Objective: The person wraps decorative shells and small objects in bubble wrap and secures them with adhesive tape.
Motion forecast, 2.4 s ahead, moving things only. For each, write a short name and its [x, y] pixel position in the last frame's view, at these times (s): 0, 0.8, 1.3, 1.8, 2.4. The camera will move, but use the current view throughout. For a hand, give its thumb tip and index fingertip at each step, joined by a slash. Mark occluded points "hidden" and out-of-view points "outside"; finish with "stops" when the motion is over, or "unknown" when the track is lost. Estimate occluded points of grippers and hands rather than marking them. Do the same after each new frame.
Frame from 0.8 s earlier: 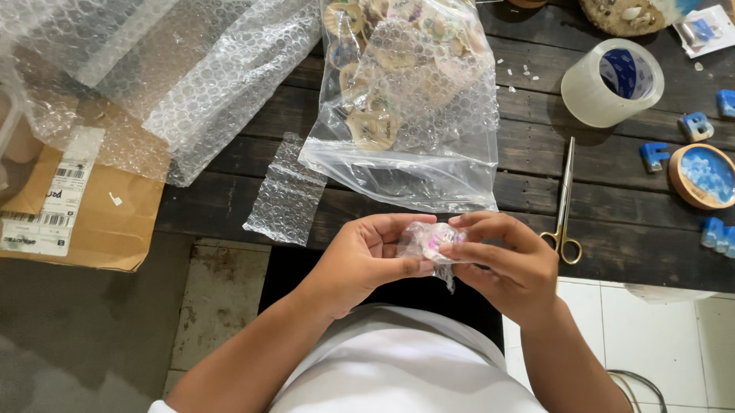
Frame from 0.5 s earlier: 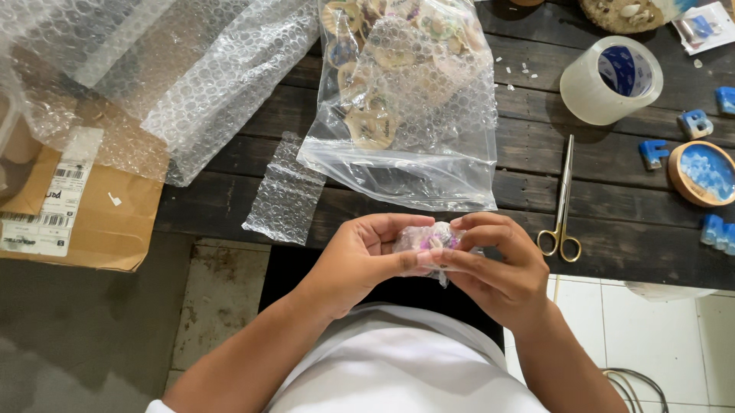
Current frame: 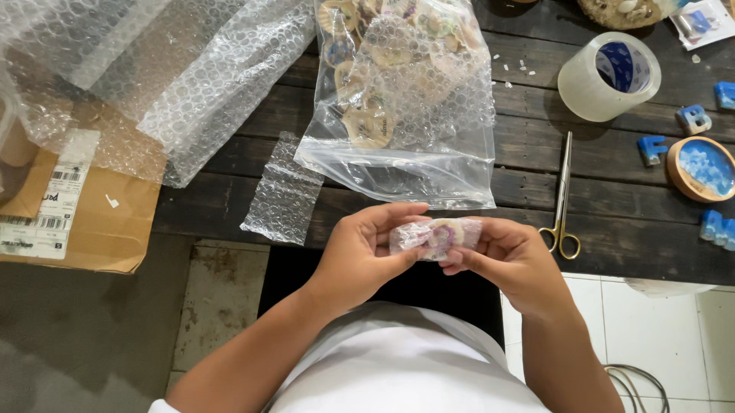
bubble-wrapped pink and purple shell ornament: [435, 237] [441, 226] stops
left hand: [428, 254]/[426, 209] [432, 226]/[432, 221] [428, 220]/[428, 216] [431, 224]/[430, 218] [439, 248]/[436, 229]
right hand: [454, 256]/[449, 229] [461, 236]/[459, 219] [473, 216]/[460, 208] [455, 226]/[459, 215] [455, 226]/[460, 218]

